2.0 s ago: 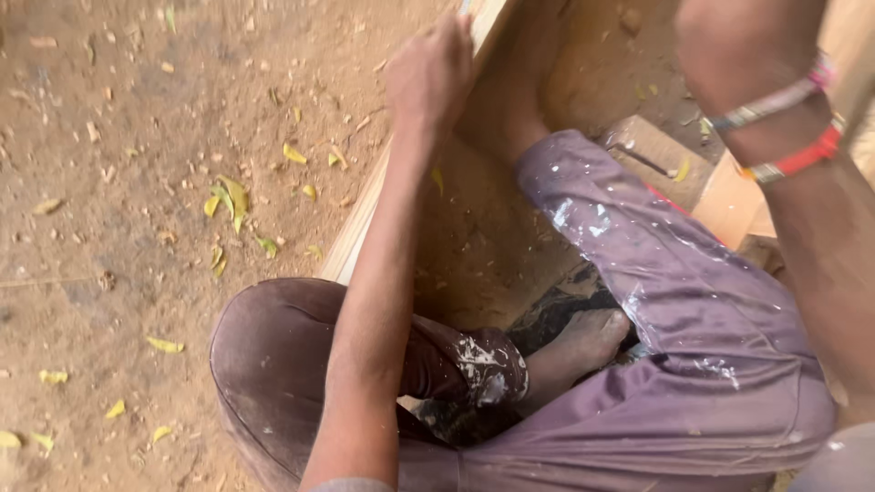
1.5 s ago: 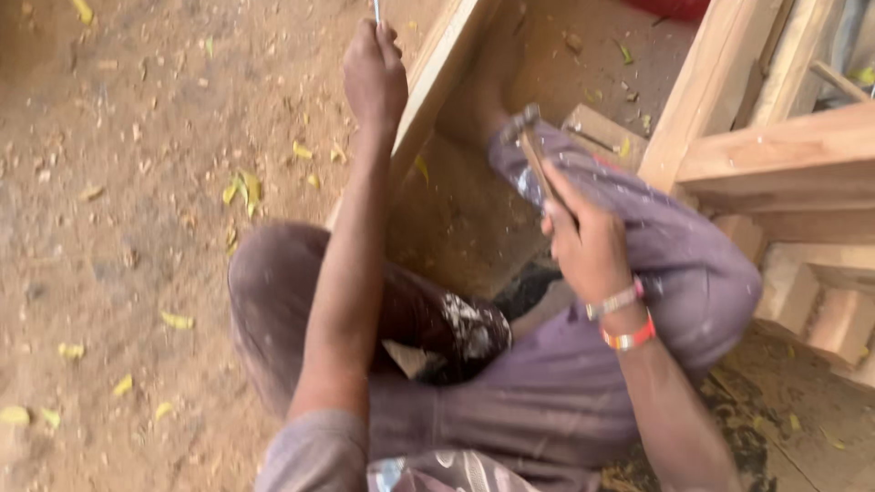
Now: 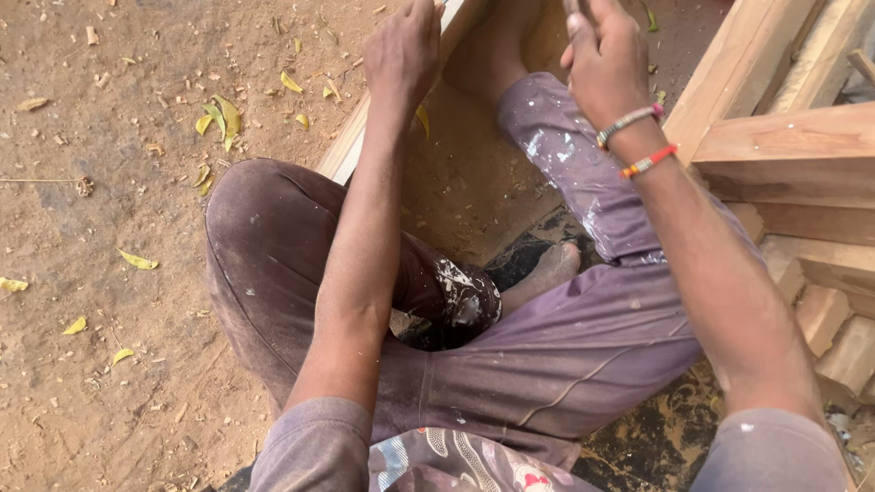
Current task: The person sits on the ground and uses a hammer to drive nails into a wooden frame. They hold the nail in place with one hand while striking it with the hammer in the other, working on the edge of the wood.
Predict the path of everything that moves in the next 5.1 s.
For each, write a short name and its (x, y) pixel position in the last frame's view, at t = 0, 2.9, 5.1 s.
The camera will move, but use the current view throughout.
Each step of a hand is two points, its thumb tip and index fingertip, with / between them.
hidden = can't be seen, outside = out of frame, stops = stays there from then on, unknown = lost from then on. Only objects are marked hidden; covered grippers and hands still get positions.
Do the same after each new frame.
left hand: (439, 5)/(424, 25) (433, 17)/(421, 26) (449, 33)/(435, 53)
right hand: (570, 18)/outside outside/(613, 23) unknown

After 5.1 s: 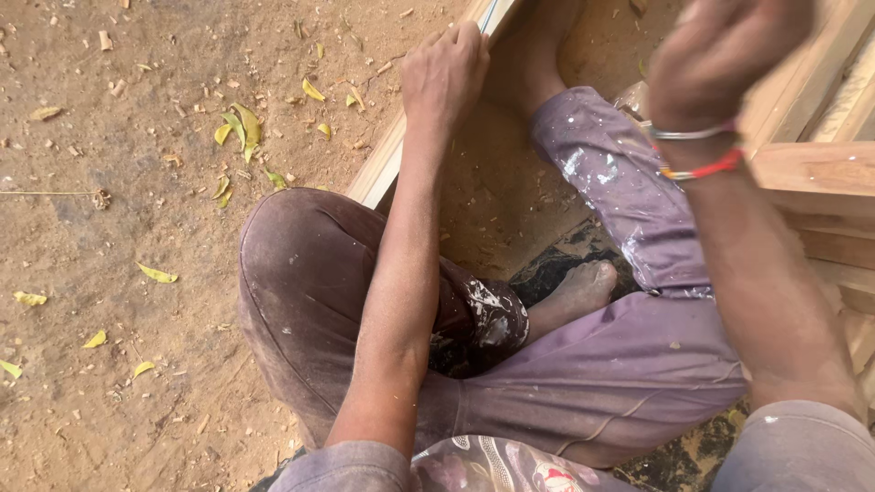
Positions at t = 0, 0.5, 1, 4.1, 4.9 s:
long steel nail: (488, 15) (485, 14) (480, 10) (466, 35) (469, 25)
left hand: (478, 34)/(462, 55) (477, 35)/(459, 52) (471, 36)/(454, 56) (469, 43)/(445, 64) (462, 48)/(439, 73)

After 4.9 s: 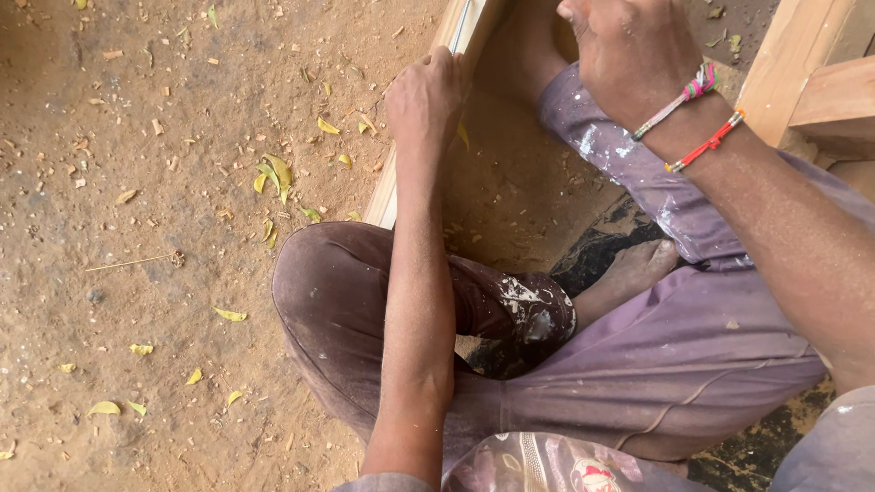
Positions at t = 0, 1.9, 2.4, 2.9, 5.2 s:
long steel nail: (461, 26) (458, 36) (457, 47) (453, 45) (463, 51)
left hand: (458, 50)/(442, 79) (454, 55)/(441, 81) (457, 58)/(442, 85) (452, 56)/(443, 81) (463, 63)/(454, 95)

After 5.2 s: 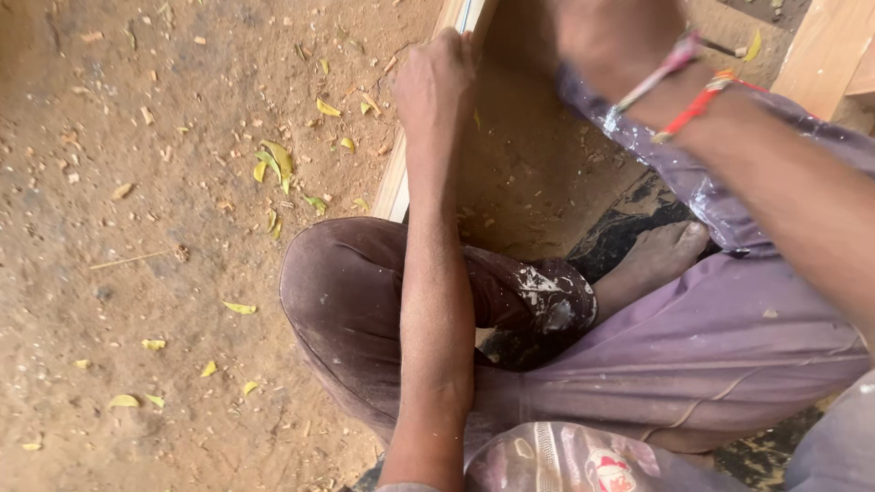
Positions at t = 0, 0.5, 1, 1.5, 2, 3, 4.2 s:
small hammer with wooden handle: hidden hidden hidden (620, 110) (649, 101) (619, 117) (530, 46)
long steel nail: (468, 15) (477, 14) (478, 21) outside (522, 36) outside outside
left hand: (468, 29)/(458, 65) (473, 31)/(464, 65) (479, 33)/(466, 57) (377, 25)/(373, 63) (498, 92)/(512, 103) (457, 31)/(460, 46) outside/(453, 14)

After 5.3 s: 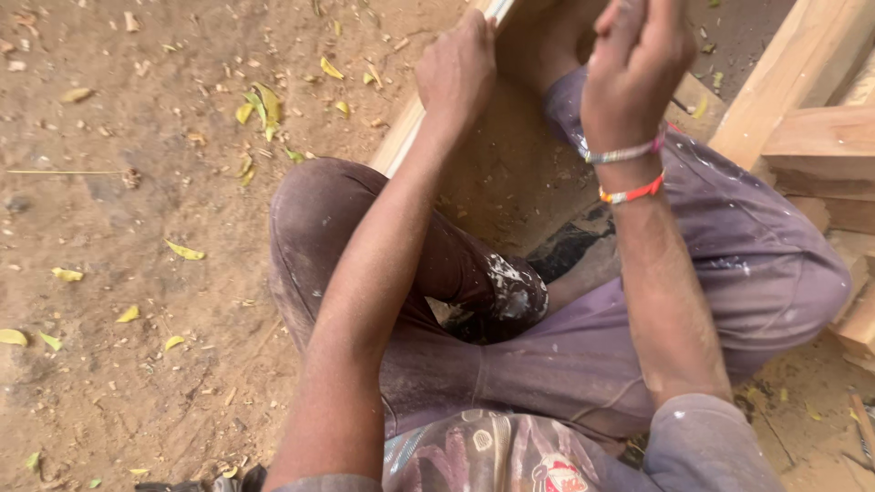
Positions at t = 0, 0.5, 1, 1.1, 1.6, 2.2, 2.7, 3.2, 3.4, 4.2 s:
long steel nail: (498, 10) (487, 8) (491, 11) (492, 12) (496, 14) (500, 17) (498, 19) (487, 20) (482, 20) hidden
right hand: (602, 7)/outside outside/(606, 28) (606, 19)/(594, 25) (575, 33)/(565, 27) (709, 3)/outside outside/(682, 50) outside/(697, 34) (601, 34)/(595, 43) (675, 27)/(665, 41) (668, 30)/(649, 59)

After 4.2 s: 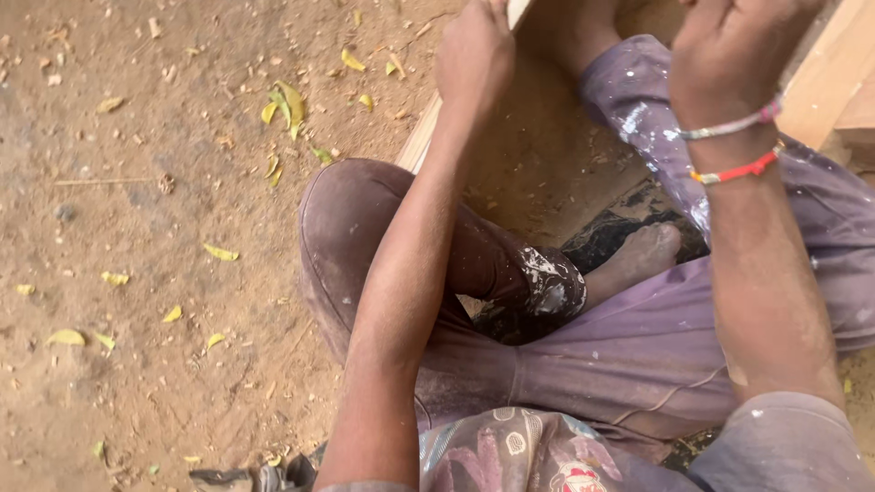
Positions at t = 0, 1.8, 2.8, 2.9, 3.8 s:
small hammer with wooden handle: hidden hidden (670, 82) (667, 80) (653, 82)
left hand: outside/(492, 26) (506, 1)/(494, 32) outside outside (484, 6)/(480, 2)
right hand: outside/(700, 28) outside/(691, 11) (656, 126)/(683, 62) (655, 122)/(682, 57) (643, 126)/(664, 62)

